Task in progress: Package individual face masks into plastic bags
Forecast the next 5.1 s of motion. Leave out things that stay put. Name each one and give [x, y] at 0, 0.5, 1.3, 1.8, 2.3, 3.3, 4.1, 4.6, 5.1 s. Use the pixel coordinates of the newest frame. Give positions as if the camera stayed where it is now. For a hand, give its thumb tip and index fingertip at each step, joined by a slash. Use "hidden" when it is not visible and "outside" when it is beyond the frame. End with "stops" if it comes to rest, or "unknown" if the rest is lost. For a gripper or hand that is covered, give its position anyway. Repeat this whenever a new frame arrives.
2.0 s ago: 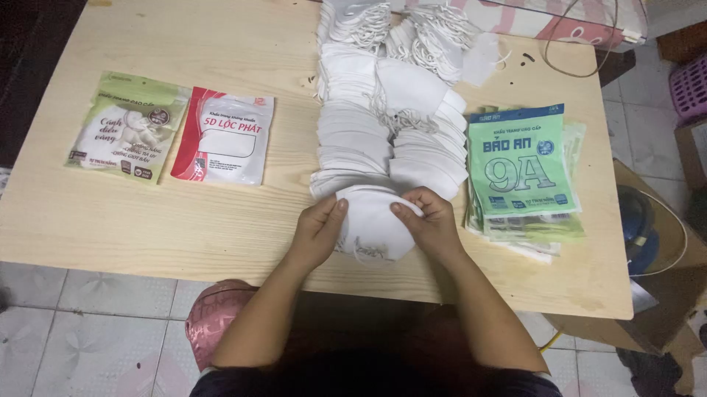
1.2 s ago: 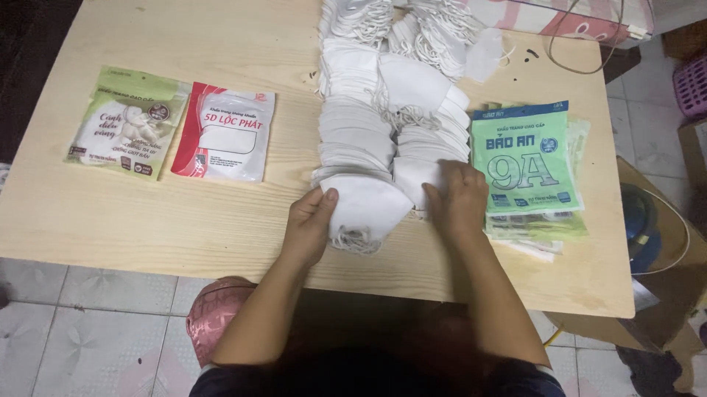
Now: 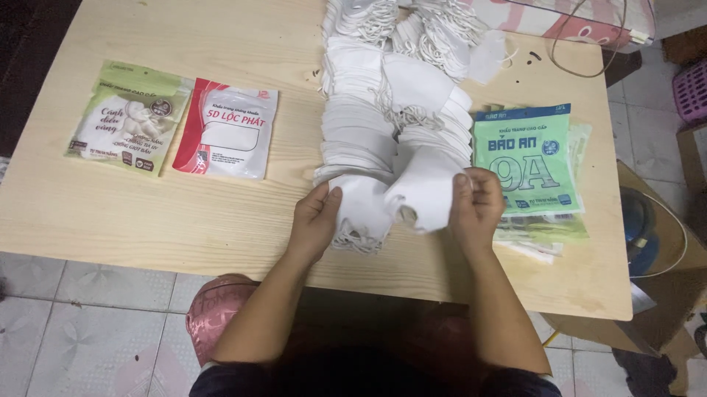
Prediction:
white folded face mask: [426, 187] [370, 219] [373, 215] [372, 215] [371, 214] hidden hidden hidden hidden
white folded face mask: hidden [424, 174] [424, 174] [419, 183] [446, 183] [374, 218] [375, 215] hidden hidden
white folded face mask: hidden hidden hidden hidden hidden [430, 173] [447, 177] [386, 222] [378, 224]
left hand: [333, 190]/[344, 180] [335, 190]/[351, 182] [336, 192]/[348, 183] [335, 191]/[348, 185] [334, 196]/[344, 189] [346, 193]/[354, 184] [343, 193]/[351, 183] [347, 194]/[357, 186] [352, 203]/[359, 196]
right hand: [470, 178]/[467, 174] [396, 200]/[394, 196] [417, 187]/[421, 190] [442, 180]/[447, 180] [491, 172]/[494, 167] [408, 187]/[406, 187] [478, 170]/[481, 170] [398, 205]/[401, 199] [390, 206]/[392, 200]

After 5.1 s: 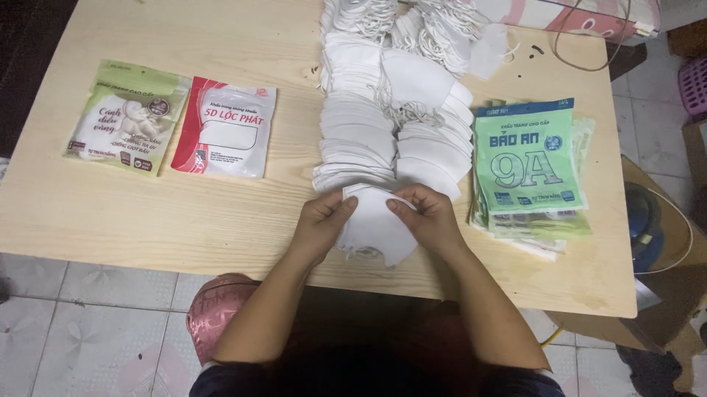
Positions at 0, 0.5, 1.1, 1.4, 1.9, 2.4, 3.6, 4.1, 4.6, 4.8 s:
bunch of white folded face masks: hidden [423, 180] [439, 172] [387, 212] [372, 220] [303, 173] [317, 185] [375, 226] [381, 237] [380, 237]
left hand: [352, 201]/[359, 194] [344, 197]/[352, 190] [351, 205]/[341, 168] [351, 201]/[359, 194] [353, 195]/[360, 191] [272, 183]/[278, 167] [280, 181]/[294, 175] [347, 200]/[366, 210] [359, 209]/[377, 211] [358, 214]/[374, 216]
right hand: [390, 205]/[392, 198] [432, 187]/[447, 163] [476, 166]/[480, 165] [413, 191]/[415, 184] [392, 197]/[391, 196] [353, 231]/[361, 187] [410, 184]/[410, 183] [394, 214]/[395, 207] [386, 215]/[388, 211] [388, 209]/[388, 208]

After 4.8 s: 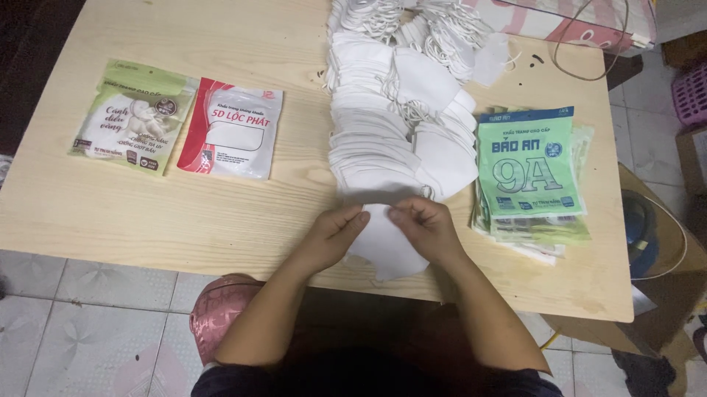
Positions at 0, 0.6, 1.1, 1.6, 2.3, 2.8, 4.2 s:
bunch of white folded face masks: [383, 239] [318, 186] [342, 196] [370, 212] [310, 179] [326, 187] [317, 181]
left hand: [362, 216]/[377, 218] [282, 176]/[296, 169] [315, 187]/[331, 179] [336, 195]/[351, 186] [274, 176]/[281, 161] [294, 180]/[304, 165] [286, 179]/[289, 162]
right hand: [392, 212]/[392, 211] [396, 192]/[404, 187] [407, 198]/[418, 196] [387, 206]/[397, 205] [387, 202]/[394, 181] [403, 216]/[413, 211] [391, 199]/[400, 175]

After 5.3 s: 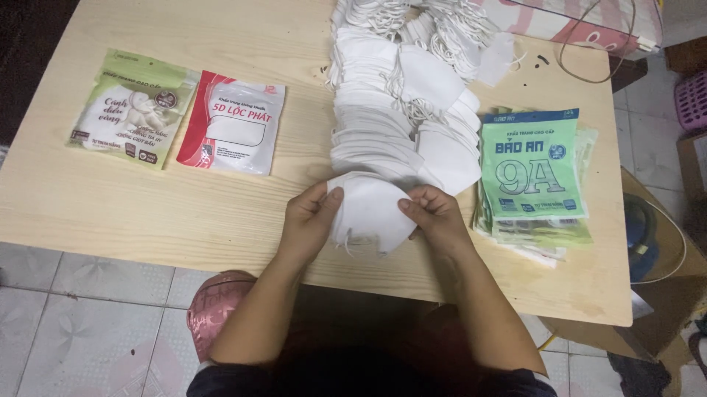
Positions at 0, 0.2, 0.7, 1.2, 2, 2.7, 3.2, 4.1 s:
bunch of white folded face masks: [370, 210] [372, 210] [328, 181] [311, 175] [371, 209] [360, 204] [320, 183] [361, 197]
left hand: [335, 192]/[343, 181] [338, 192]/[348, 183] [300, 175]/[304, 162] [275, 177]/[273, 162] [334, 192]/[341, 181] [328, 192]/[331, 181] [290, 174]/[287, 160] [327, 182]/[329, 172]
right hand: [402, 203]/[404, 202] [400, 204]/[403, 203] [396, 198]/[402, 189] [395, 195]/[402, 193] [410, 200]/[414, 198] [403, 200]/[408, 194] [401, 191]/[412, 190] [429, 186]/[427, 185]

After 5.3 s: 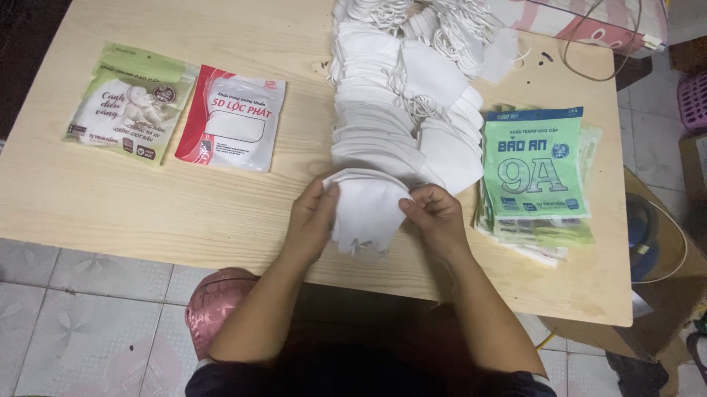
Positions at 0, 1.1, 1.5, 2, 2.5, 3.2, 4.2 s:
bunch of white folded face masks: [366, 207] [317, 168] [320, 168] [312, 163] [326, 181] [308, 166] [309, 171]
left hand: [332, 185]/[342, 169] [298, 183]/[306, 165] [301, 182]/[308, 166] [296, 181]/[304, 164] [315, 181]/[317, 169] [293, 176]/[295, 161] [279, 171]/[280, 161]
right hand: [402, 201]/[408, 200] [399, 190]/[414, 169] [396, 187]/[409, 169] [407, 179]/[414, 179] [441, 178]/[440, 177] [391, 187]/[408, 168] [393, 191]/[405, 173]

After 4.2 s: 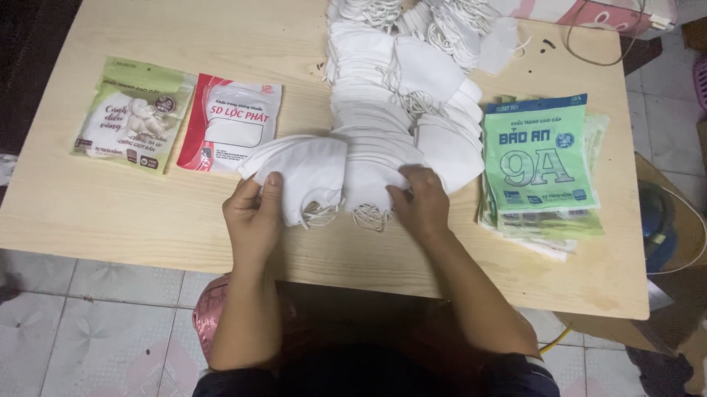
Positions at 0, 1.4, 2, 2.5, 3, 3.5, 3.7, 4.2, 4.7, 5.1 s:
bunch of white folded face masks: [303, 173] [365, 210] [307, 170] [310, 172] [327, 180] [366, 206] [366, 208] [317, 177] [317, 170] [308, 169]
left hand: [272, 174]/[273, 164] [334, 200]/[344, 192] [290, 180]/[292, 165] [289, 180]/[290, 167] [309, 188]/[315, 173] [334, 196]/[344, 187] [342, 204]/[350, 193] [309, 190]/[312, 176] [293, 181]/[293, 167] [291, 179]/[289, 165]
right hand: [391, 189]/[402, 171] [405, 199]/[402, 198] [391, 190]/[400, 168] [385, 188]/[392, 186] [421, 198]/[427, 190] [394, 218]/[396, 208] [393, 219]/[397, 210] [395, 189]/[405, 171] [391, 178]/[399, 171] [445, 164]/[453, 162]

